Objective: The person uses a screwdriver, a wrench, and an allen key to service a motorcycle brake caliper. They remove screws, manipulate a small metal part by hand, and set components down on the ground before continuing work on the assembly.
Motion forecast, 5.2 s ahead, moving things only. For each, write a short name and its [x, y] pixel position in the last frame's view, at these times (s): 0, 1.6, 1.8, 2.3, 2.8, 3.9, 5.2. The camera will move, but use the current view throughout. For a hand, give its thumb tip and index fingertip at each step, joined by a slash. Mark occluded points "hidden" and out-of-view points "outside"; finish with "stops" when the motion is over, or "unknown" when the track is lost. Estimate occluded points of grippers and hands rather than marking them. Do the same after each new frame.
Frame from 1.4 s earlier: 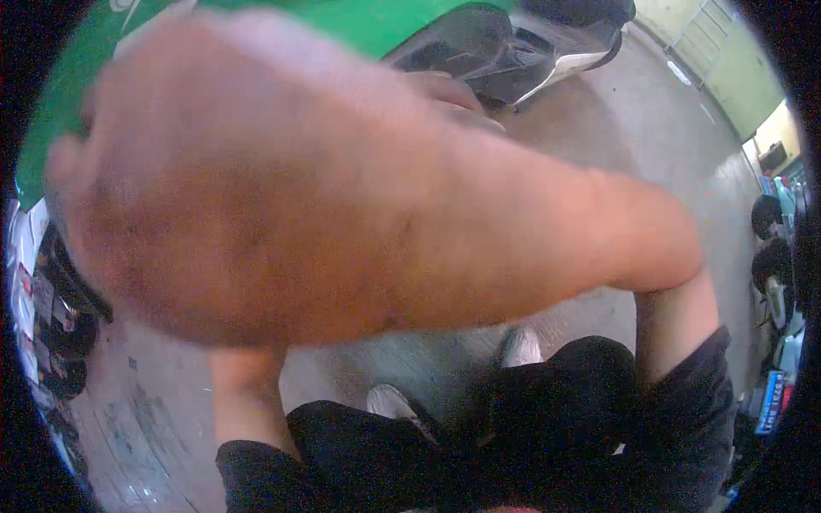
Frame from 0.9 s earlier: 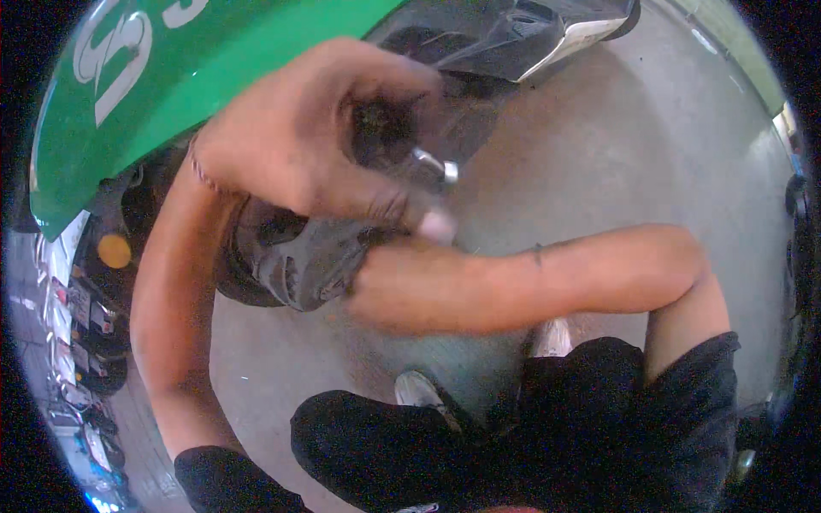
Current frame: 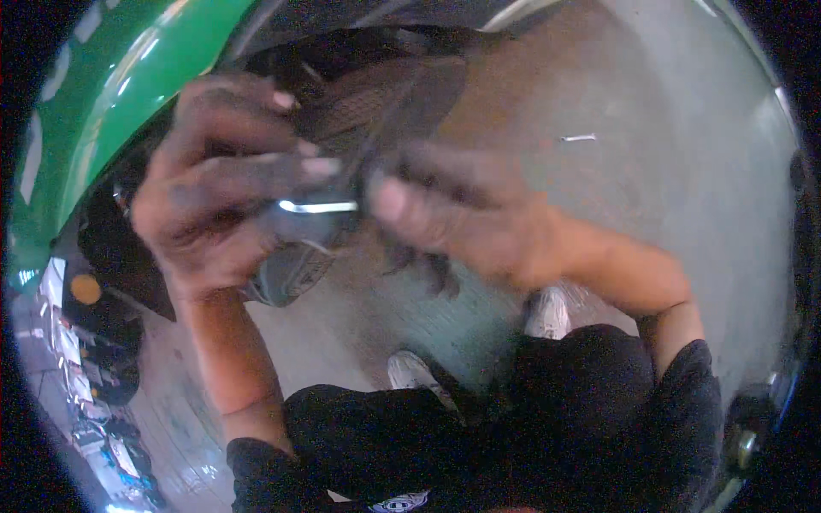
long silver allen key: [317, 206] [430, 72] [454, 57] [449, 57] [391, 73] [400, 60] [382, 89]
left hand: [322, 222]/[313, 170] [309, 51]/[356, 40] [321, 42]/[378, 31] [303, 58]/[347, 49] [291, 84]/[309, 93] [314, 74]/[305, 64] [306, 81]/[293, 65]
right hand: [374, 203]/[378, 217] [365, 155]/[372, 114] [383, 145]/[410, 150] [414, 161]/[475, 38] [349, 101]/[371, 38] [317, 136]/[331, 55] [306, 132]/[293, 91]

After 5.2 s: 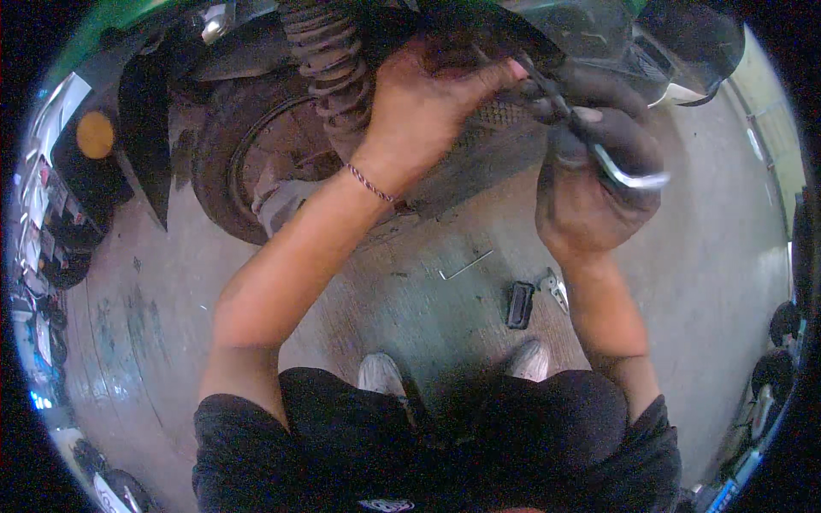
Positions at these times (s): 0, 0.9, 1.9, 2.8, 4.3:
long silver allen key: [580, 130] hidden [517, 274] stops
small dark metal bracket: hidden hidden [396, 296] [420, 295] [418, 336]
left hand: [523, 76]/[502, 50] [440, 275]/[437, 277] [398, 298]/[403, 290] [434, 292]/[431, 287] [417, 326]/[424, 324]
right hand: [563, 132]/[587, 99] [492, 268]/[492, 257] [502, 241]/[510, 223] [492, 263]/[492, 261] [439, 343]/[441, 334]

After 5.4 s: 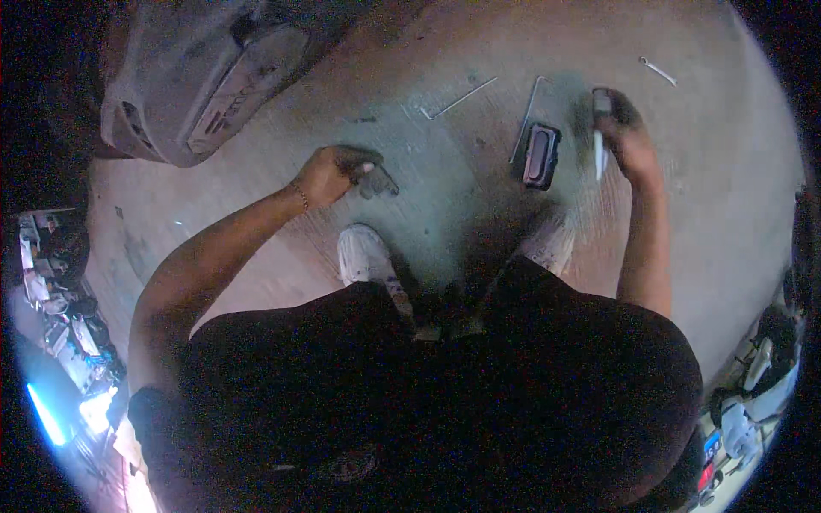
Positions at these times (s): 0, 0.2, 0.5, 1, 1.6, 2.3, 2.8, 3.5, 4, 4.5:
tapered silver metal part: [600, 133] [570, 149] [525, 178] [467, 216] stops
small dark screw: [364, 119] [364, 119] [364, 119] [375, 119] [388, 118] [423, 109] [433, 124] [435, 126] hidden hidden
left hand: [373, 167]/[375, 158] [366, 162]/[366, 163] [359, 130]/[350, 116] [359, 121]/[356, 110] [380, 112]/[385, 113] [409, 108]/[407, 110] [418, 135]/[403, 126] [420, 122]/[411, 125] [428, 154]/[422, 139] [378, 125]/[389, 138]
right hand: [594, 124]/[592, 95] [558, 140]/[547, 99] [463, 225]/[444, 192] [493, 152]/[490, 132] [471, 77]/[478, 68] [436, 118]/[437, 110] [440, 129]/[436, 126] [441, 133]/[442, 126] [462, 108]/[457, 149] [639, 79]/[654, 73]

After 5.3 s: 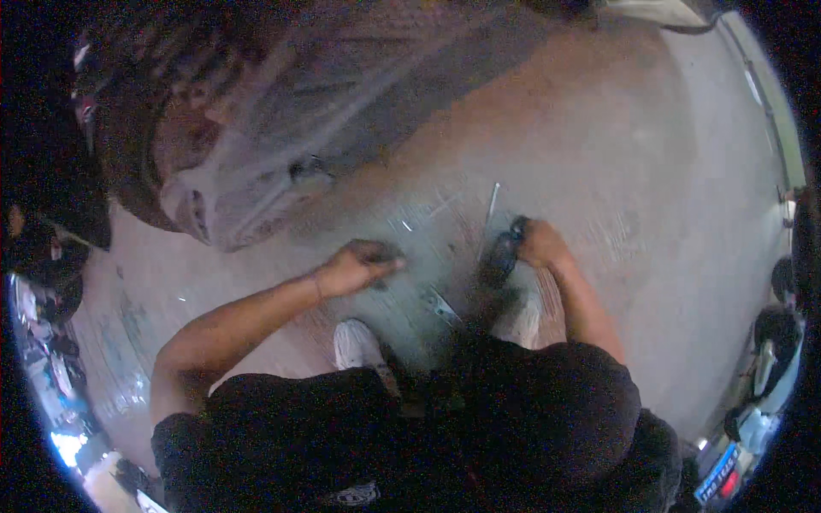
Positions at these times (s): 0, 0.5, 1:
black rectangular plastic cover: [504, 253] [488, 204] [606, 208]
small silver wrench: [583, 166] [578, 185] [649, 240]
left hand: [400, 260]/[398, 262] [421, 264]/[429, 209] [402, 243]/[366, 177]
right hand: [506, 243]/[519, 228] [528, 199]/[517, 171] [535, 268]/[577, 128]

